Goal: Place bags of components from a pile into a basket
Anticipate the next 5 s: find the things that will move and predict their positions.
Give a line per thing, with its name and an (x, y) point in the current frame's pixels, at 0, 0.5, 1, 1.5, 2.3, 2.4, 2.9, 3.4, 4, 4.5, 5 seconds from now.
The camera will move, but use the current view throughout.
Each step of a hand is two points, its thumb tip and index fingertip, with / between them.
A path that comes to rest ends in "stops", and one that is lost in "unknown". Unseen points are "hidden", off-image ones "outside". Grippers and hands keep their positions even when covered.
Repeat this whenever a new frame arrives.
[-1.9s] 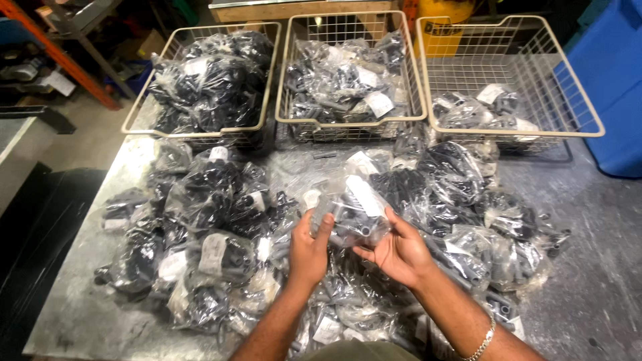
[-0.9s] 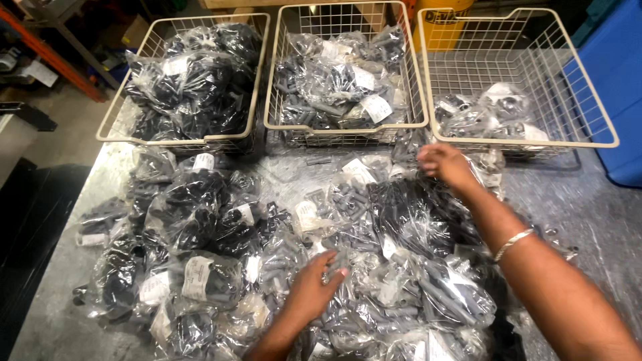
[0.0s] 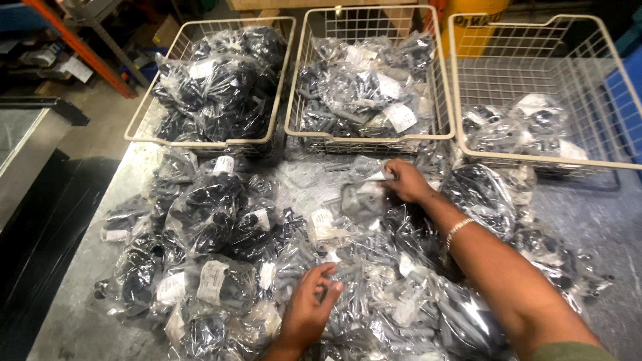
clear bag of grey parts with wide white label: (365, 197) (379, 211) (358, 256) (364, 241) (451, 189) (500, 152) (572, 121) stops
large rounded clear bag of black parts: (478, 199) (478, 199) (478, 199) (478, 199) (473, 199) (473, 199) (470, 200) (480, 200) (433, 234) (343, 292) (334, 272)
left hand: (338, 283)/(334, 265) (348, 252)/(329, 224) (329, 249)/(331, 248) (324, 242)/(328, 242) (353, 270)/(357, 263) (348, 274)/(351, 267) (340, 271)/(343, 263) (350, 288)/(353, 281) (373, 270)/(363, 241) (311, 229)/(351, 234) (302, 225)/(319, 222)
right hand: (377, 185)/(390, 178) (393, 194)/(382, 193) (368, 273)/(371, 237) (381, 249)/(391, 215) (468, 185)/(465, 176) (522, 153)/(514, 143) (470, 183)/(479, 172) (487, 206)/(488, 196) (515, 204)/(477, 198) outside/(346, 312) (383, 327)/(361, 293)

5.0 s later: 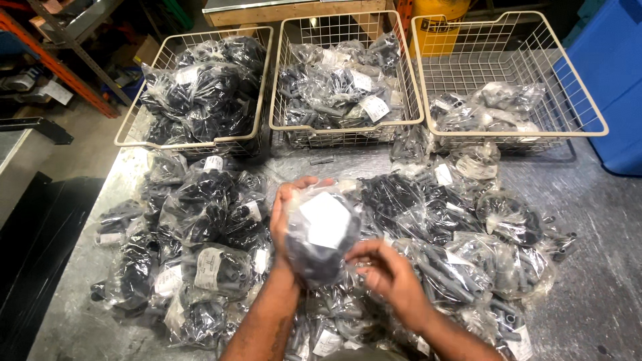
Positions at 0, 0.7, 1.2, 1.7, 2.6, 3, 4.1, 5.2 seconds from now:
large rounded clear bag of black parts: (321, 236) (347, 247) (383, 218) (359, 244) (193, 40) (207, 51) stops
large long clear bag of black tubes: (199, 204) (199, 204) (199, 204) (199, 204) (199, 204) (199, 204) (192, 200) (317, 244)
left hand: (289, 194)/(305, 190) (311, 204)/(320, 212) (318, 210)/(354, 201) (334, 249)/(365, 232) (196, 37)/(208, 40) (316, 184)/(319, 190) (190, 209)/(182, 202) (271, 257)/(275, 248)
right hand: (366, 269)/(347, 253) (374, 225)/(372, 220) (410, 198)/(397, 183) (381, 232)/(380, 229) (374, 246)/(371, 235) (382, 243)/(380, 233) (354, 274)/(353, 265) (365, 220)/(351, 212)

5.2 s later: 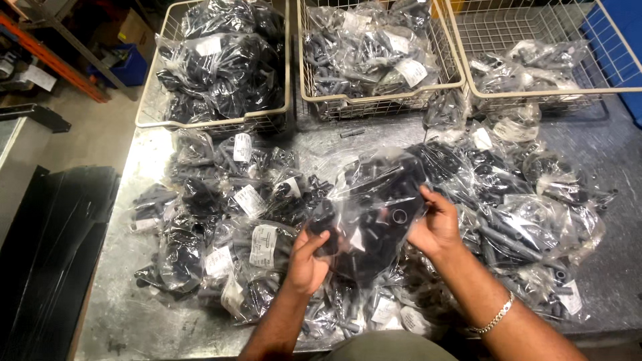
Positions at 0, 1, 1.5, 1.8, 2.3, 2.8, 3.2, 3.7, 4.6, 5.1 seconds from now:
large long clear bag of black tubes: (369, 216) (438, 202) (428, 257) (394, 251) (396, 250) (368, 202) (359, 196) (400, 179) (395, 209) (275, 118)
left hand: (325, 231)/(326, 222) (412, 246)/(406, 241) (409, 228)/(410, 227) (379, 214)/(381, 214) (397, 218)/(400, 222) (369, 197)/(363, 196) (389, 206)/(384, 213) (367, 203)/(373, 210) (377, 215)/(395, 206) (256, 119)/(276, 111)
right hand: (419, 188)/(402, 181) (468, 148)/(446, 164) (446, 172)/(415, 182) (401, 235)/(387, 212) (391, 202)/(400, 216) (408, 185)/(392, 194) (401, 184)/(383, 188) (420, 172)/(405, 171) (418, 213)/(407, 209) (420, 199)/(403, 198)

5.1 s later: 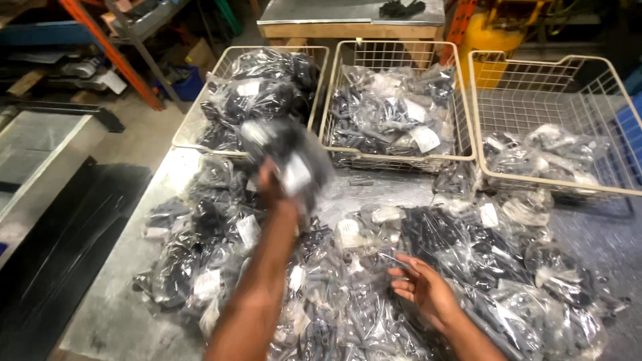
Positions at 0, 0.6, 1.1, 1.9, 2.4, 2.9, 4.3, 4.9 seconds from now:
large long clear bag of black tubes: (287, 160) (255, 133) stops
clear bag of short grey tubes: (387, 225) (387, 225) (381, 223) (384, 220) (392, 232) (392, 247) (380, 237) (375, 234)
left hand: (269, 160)/(288, 155) (305, 208)/(312, 204) (377, 236)/(370, 211) (358, 205)/(364, 207) (365, 231)/(371, 230) (371, 224)/(380, 221) (352, 222)/(358, 218) (350, 214)/(361, 212)
right hand: (411, 263)/(396, 257) (434, 287)/(423, 280) (404, 289)/(399, 285) (392, 270)/(392, 263) (389, 245)/(406, 227) (408, 241)/(418, 211) (401, 242)/(403, 241) (399, 238)/(398, 242)

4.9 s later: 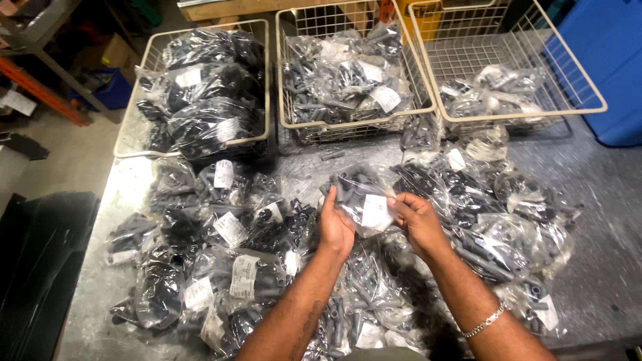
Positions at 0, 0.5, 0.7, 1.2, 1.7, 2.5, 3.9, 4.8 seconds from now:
clear bag of short grey tubes: (363, 201) (376, 204) (391, 213) (506, 79) (503, 84) stops
cloudy bag of grey tubes with cream label: (332, 206) (332, 206) (332, 206) (332, 206) (336, 209) (398, 203) (382, 220) (400, 216)
left hand: (333, 187)/(342, 183) (341, 193)/(345, 189) (369, 197)/(366, 195) (381, 240)/(370, 228) (359, 230)/(349, 216) (373, 213)/(376, 210) (373, 215)/(377, 226) (433, 245)/(410, 212)
right hand: (387, 199)/(386, 204) (398, 197)/(402, 185) (394, 201)/(400, 186) (536, 79)/(514, 85) (411, 207)/(413, 190) (412, 189)/(398, 195) (394, 218)/(401, 211) (401, 208)/(390, 204)

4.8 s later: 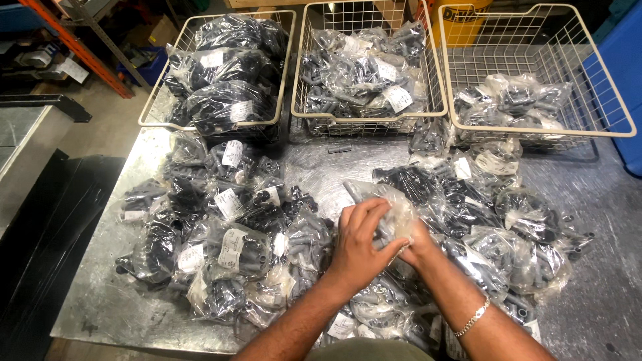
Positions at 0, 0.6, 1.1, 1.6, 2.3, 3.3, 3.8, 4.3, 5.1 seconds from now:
cloudy bag of grey tubes with cream label: (386, 214) (386, 223) (380, 204) (524, 103) stops
clear bag of black fittings: (411, 189) (411, 189) (411, 189) (411, 189) (404, 192) (355, 205) (363, 212) (362, 221) (370, 206)
left hand: (408, 244)/(390, 209) (418, 243)/(398, 211) (349, 202)/(345, 190) (365, 238)/(358, 221) (370, 243)/(372, 244) (364, 162)/(355, 151) (351, 176)/(358, 149) (349, 167)/(356, 176) (334, 192)/(376, 201)
right hand: (393, 208)/(383, 203) (377, 220)/(368, 216) (395, 203)/(389, 202) (467, 148)/(470, 151) (421, 176)/(416, 181) (386, 158)/(382, 161) (374, 177)/(370, 171) (389, 162)/(386, 169) (411, 129)/(398, 141)

